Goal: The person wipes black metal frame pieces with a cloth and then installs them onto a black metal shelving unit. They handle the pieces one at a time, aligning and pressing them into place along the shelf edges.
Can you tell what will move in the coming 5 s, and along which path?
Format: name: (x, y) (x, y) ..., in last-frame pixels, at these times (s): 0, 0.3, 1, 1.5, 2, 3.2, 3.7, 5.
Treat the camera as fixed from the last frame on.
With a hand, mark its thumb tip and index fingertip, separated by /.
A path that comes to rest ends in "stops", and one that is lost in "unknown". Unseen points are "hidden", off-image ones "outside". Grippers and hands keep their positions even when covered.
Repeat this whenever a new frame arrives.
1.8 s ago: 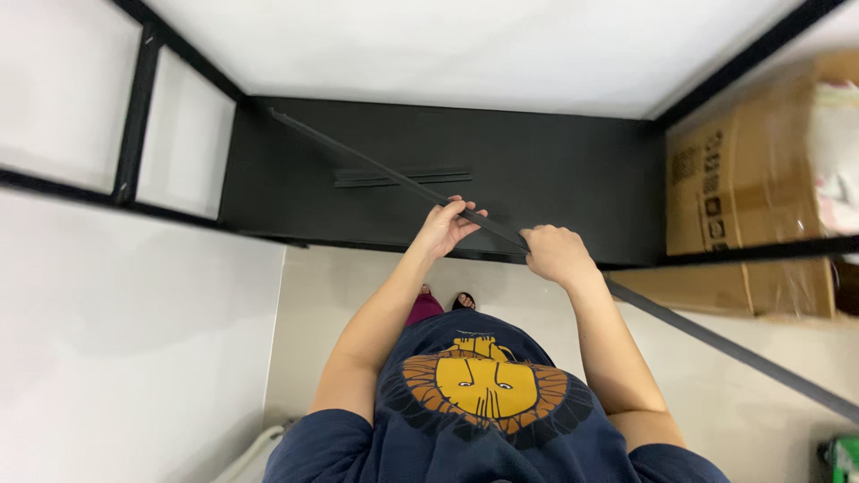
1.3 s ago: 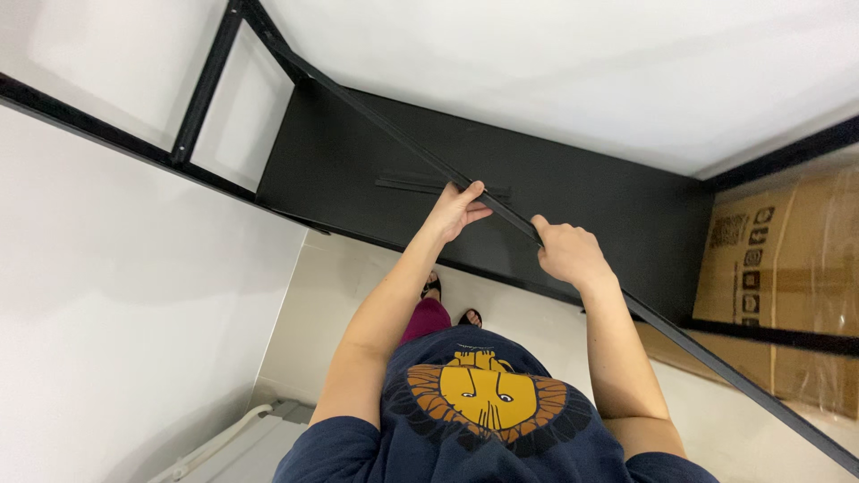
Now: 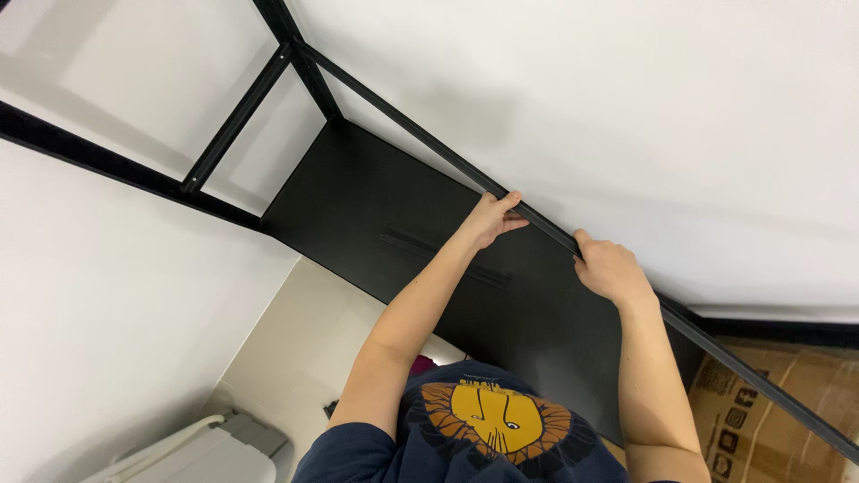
long black metal shelf beam: (544, 224) (551, 219) (543, 228) (536, 225) (488, 181) (476, 149) (482, 152) (472, 143)
left hand: (518, 190)/(518, 193) (524, 185)/(522, 187) (518, 198)/(516, 201) (493, 182)/(476, 176) (378, 102)/(361, 111) (386, 85)/(365, 88) (391, 92)/(374, 101) (340, 64)/(300, 59)
right hand: (578, 259)/(584, 249) (588, 253)/(589, 236) (580, 264)/(577, 243) (576, 263)/(571, 240) (587, 260)/(586, 238) (567, 217)/(584, 225) (568, 219)/(588, 230) (571, 220)/(585, 223)

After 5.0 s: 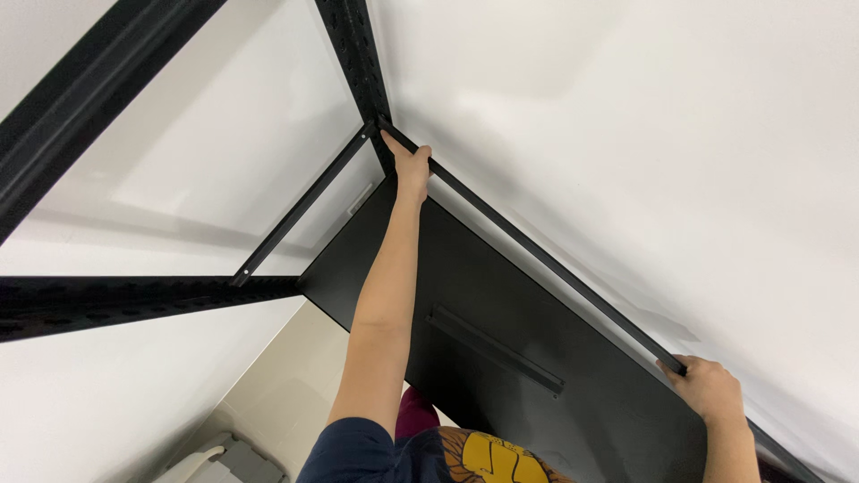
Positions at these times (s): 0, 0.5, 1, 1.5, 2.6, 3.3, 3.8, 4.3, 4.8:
long black metal shelf beam: (570, 279) (568, 278) (571, 277) (564, 279) (614, 313) (595, 292) stops
left hand: (427, 151)/(380, 132) (427, 153)/(380, 123) (430, 152)/(385, 123) (423, 149)/(376, 123) (502, 232)/(467, 216) (615, 375)/(592, 337) (667, 351)/(638, 325) (687, 386)/(661, 348) (609, 346)/(584, 310)
right hand: (657, 367)/(670, 369) (659, 365)/(667, 365) (662, 363)/(671, 363) (655, 364)/(660, 355) (652, 352)/(671, 337) (691, 459)/(742, 447) (699, 450)/(736, 449) outside (617, 442)/(624, 419)

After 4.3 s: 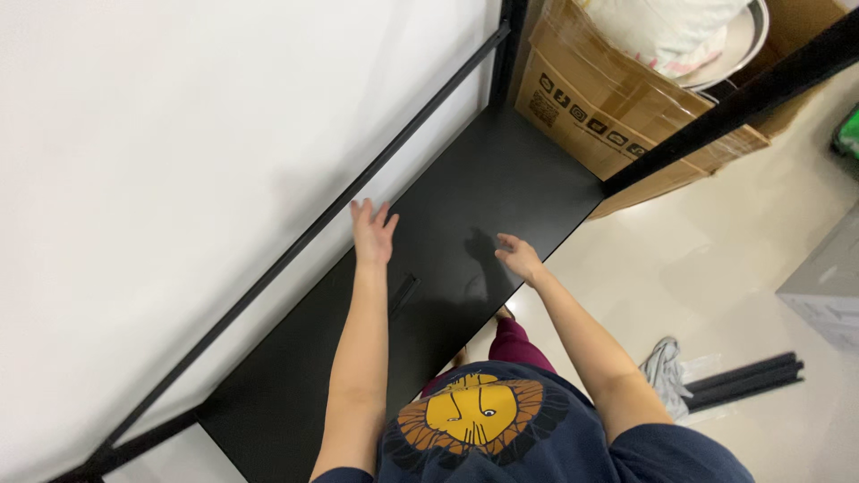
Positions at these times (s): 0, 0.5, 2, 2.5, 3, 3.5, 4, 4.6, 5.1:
left hand: (366, 203)/(354, 203) (326, 268)/(312, 272) (180, 425)/(166, 418) (183, 429)/(165, 424) (194, 425)/(177, 422) (197, 425)/(186, 421) (203, 431)/(192, 426) (208, 434)/(196, 429) (212, 433)/(202, 428)
right hand: (497, 253)/(500, 234) (432, 253)/(420, 238) outside outside outside outside outside outside (132, 479)/(61, 479)

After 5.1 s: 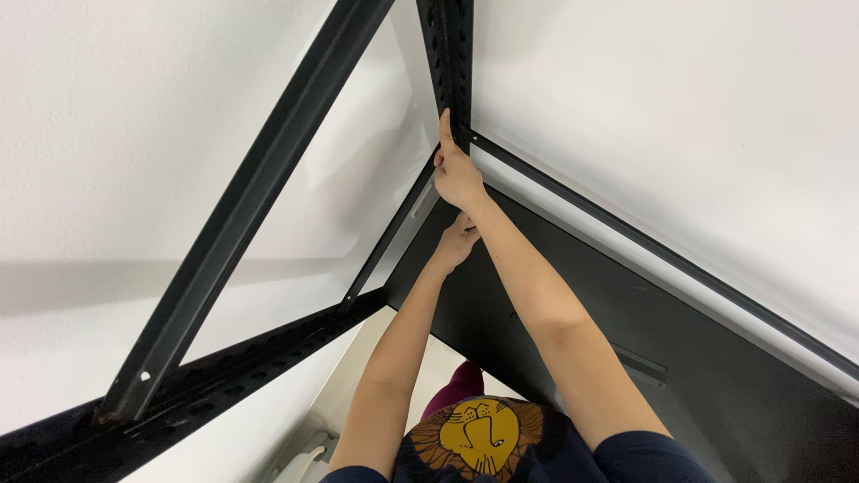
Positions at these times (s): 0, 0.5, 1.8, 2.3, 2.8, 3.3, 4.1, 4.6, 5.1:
left hand: (485, 225)/(476, 203) (484, 229)/(475, 207) (479, 235)/(470, 208) (480, 236)/(471, 208) (482, 235)/(474, 206) (496, 234)/(492, 227) (705, 405)/(684, 399) outside outside
right hand: (445, 170)/(450, 108) (440, 173)/(452, 113) (447, 183)/(451, 127) (443, 182)/(450, 125) (450, 176)/(451, 122) (464, 203)/(472, 159) (739, 445)/(728, 456) outside outside

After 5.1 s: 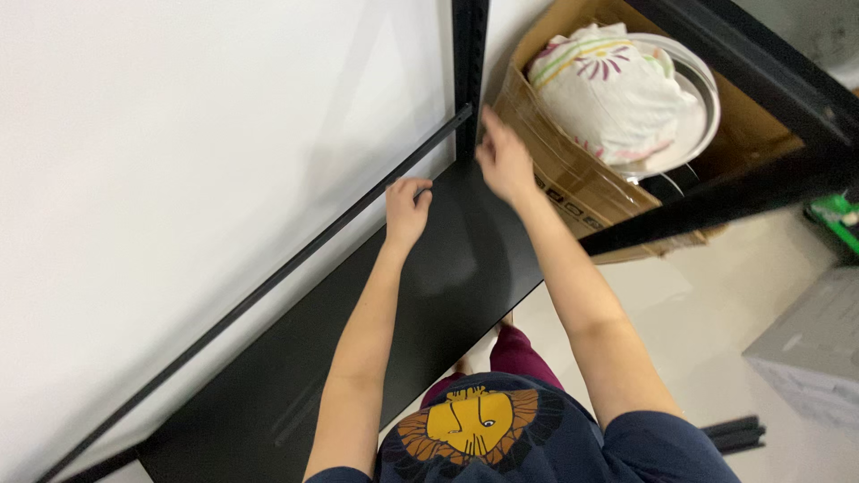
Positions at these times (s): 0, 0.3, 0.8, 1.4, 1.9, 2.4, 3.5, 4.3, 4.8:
long black metal shelf beam: (315, 243) (312, 259) (305, 274) (297, 284) stops
left hand: (427, 193)/(428, 185) (425, 156)/(424, 145) (425, 156)/(417, 140) (419, 150)/(418, 149) stops
right hand: (484, 151)/(488, 108) (459, 20)/outside (457, 30)/outside (453, 61)/outside (455, 64)/(465, 1) (454, 81)/(463, 23) (453, 114)/(463, 60) (460, 127)/(461, 72) (458, 132)/(462, 79)

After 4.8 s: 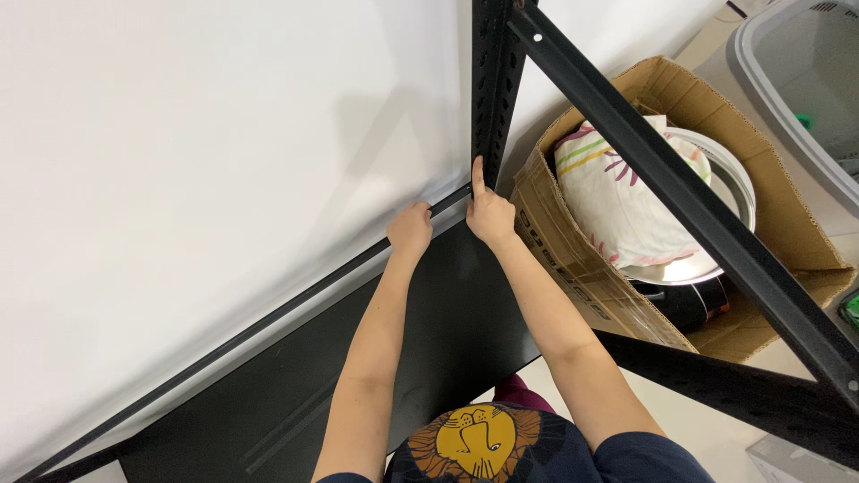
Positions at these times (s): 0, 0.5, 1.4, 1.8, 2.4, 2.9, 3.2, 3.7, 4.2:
long black metal shelf beam: (298, 301) (298, 300) (297, 300) (298, 298) (298, 297) (300, 294) (291, 306) (308, 277) (286, 294)
left hand: (428, 212)/(428, 209) (426, 212)/(427, 208) (427, 212)/(427, 207) (425, 211)/(426, 206) (424, 210)/(425, 207) (427, 212)/(430, 209) (421, 253)/(421, 238) (431, 338)/(432, 330) (419, 342)/(419, 337)
right hand: (472, 204)/(483, 156) (471, 212)/(483, 163) (466, 212)/(485, 173) (467, 201)/(484, 178) (462, 190)/(478, 175) (474, 182)/(481, 175) (479, 173)/(482, 172) (482, 165)/(487, 156) (480, 166)/(480, 168)

